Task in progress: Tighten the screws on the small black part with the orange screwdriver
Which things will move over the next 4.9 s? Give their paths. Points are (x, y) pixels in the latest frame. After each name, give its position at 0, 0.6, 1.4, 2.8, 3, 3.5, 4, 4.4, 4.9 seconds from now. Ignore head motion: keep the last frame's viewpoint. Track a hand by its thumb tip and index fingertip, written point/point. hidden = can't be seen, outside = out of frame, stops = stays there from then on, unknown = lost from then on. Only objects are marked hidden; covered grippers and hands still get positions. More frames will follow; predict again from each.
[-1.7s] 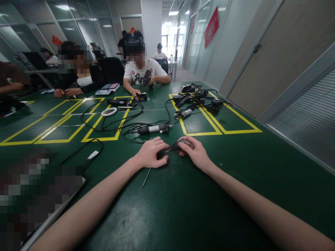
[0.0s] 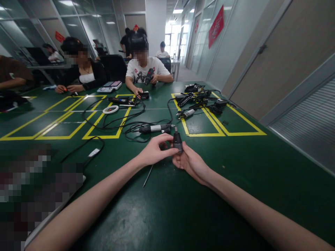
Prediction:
small black part: (177, 142) (159, 130) (156, 133) (165, 150) stops
orange and black screwdriver: (152, 168) (152, 168) (170, 152) (171, 130) (171, 131) (173, 131) (174, 130) (171, 132) (178, 129)
left hand: (179, 151)/(179, 144) (165, 139)/(161, 131) (162, 143)/(157, 136) (171, 157)/(166, 152) stops
right hand: (179, 139)/(172, 148) (167, 153)/(163, 154) (159, 145)/(164, 142) (169, 131)/(171, 119) (169, 131)/(172, 120) (170, 133)/(173, 121) (170, 133)/(174, 121) (168, 137)/(171, 132) (171, 133)/(171, 134)

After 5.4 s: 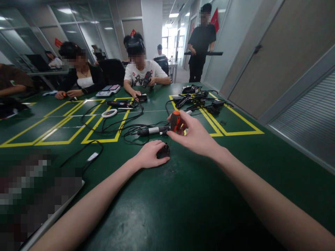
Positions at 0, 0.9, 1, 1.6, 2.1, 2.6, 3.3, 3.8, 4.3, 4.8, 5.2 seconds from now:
right hand: (169, 132)/(167, 123) (174, 124)/(164, 114) (175, 124)/(165, 115) (174, 122)/(166, 119) (172, 122)/(170, 118) (175, 118)/(168, 119) (175, 119)/(166, 119) (175, 119)/(164, 118) (175, 120)/(165, 119) (177, 120)/(163, 118) (174, 122)/(163, 117)

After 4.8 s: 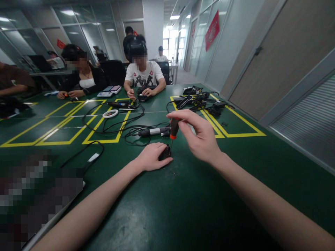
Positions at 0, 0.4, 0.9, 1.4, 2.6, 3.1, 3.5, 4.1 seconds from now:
right hand: (179, 122)/(166, 119) (177, 124)/(166, 118) (175, 124)/(166, 119) (172, 127)/(168, 123) (175, 127)/(173, 127) (176, 128)/(169, 124) (178, 125)/(175, 123) (177, 125)/(172, 121)

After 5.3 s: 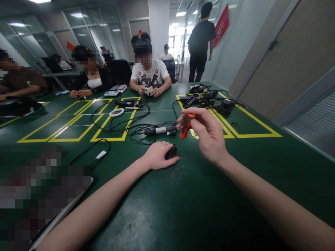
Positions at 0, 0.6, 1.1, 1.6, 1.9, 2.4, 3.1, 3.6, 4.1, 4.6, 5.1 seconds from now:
orange and black screwdriver: (184, 134) (180, 134) (184, 135) (184, 135) (184, 133) (186, 133) (187, 134) (185, 129) (184, 129) (185, 128) (189, 130)
right hand: (186, 120)/(181, 115) (177, 137)/(172, 108) (177, 131)/(177, 122) (182, 126)/(174, 121) (186, 120)/(183, 113) (193, 119)/(188, 124) (190, 111)/(187, 129) (184, 105)/(186, 126) (183, 103)/(185, 122) (183, 103)/(186, 123) (185, 106)/(190, 122)

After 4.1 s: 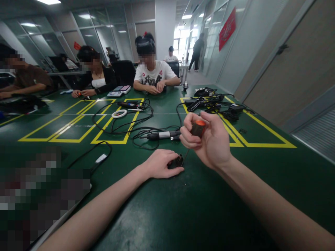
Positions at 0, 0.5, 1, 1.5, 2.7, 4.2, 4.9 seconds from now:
right hand: (192, 110)/(193, 131) (193, 110)/(195, 131) (195, 113)/(200, 131) (192, 109)/(188, 131) (189, 115)/(187, 130) (196, 113)/(195, 135) (198, 114)/(193, 130)

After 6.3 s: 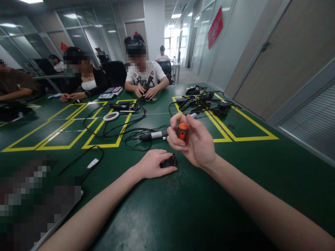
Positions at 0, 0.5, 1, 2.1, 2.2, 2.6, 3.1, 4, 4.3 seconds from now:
right hand: (180, 113)/(176, 130) (179, 117)/(179, 131) (179, 120)/(179, 131) (179, 115)/(179, 129) (180, 115)/(181, 135) (179, 114)/(178, 131) (179, 115)/(178, 132) (179, 115)/(177, 131) (183, 114)/(175, 131)

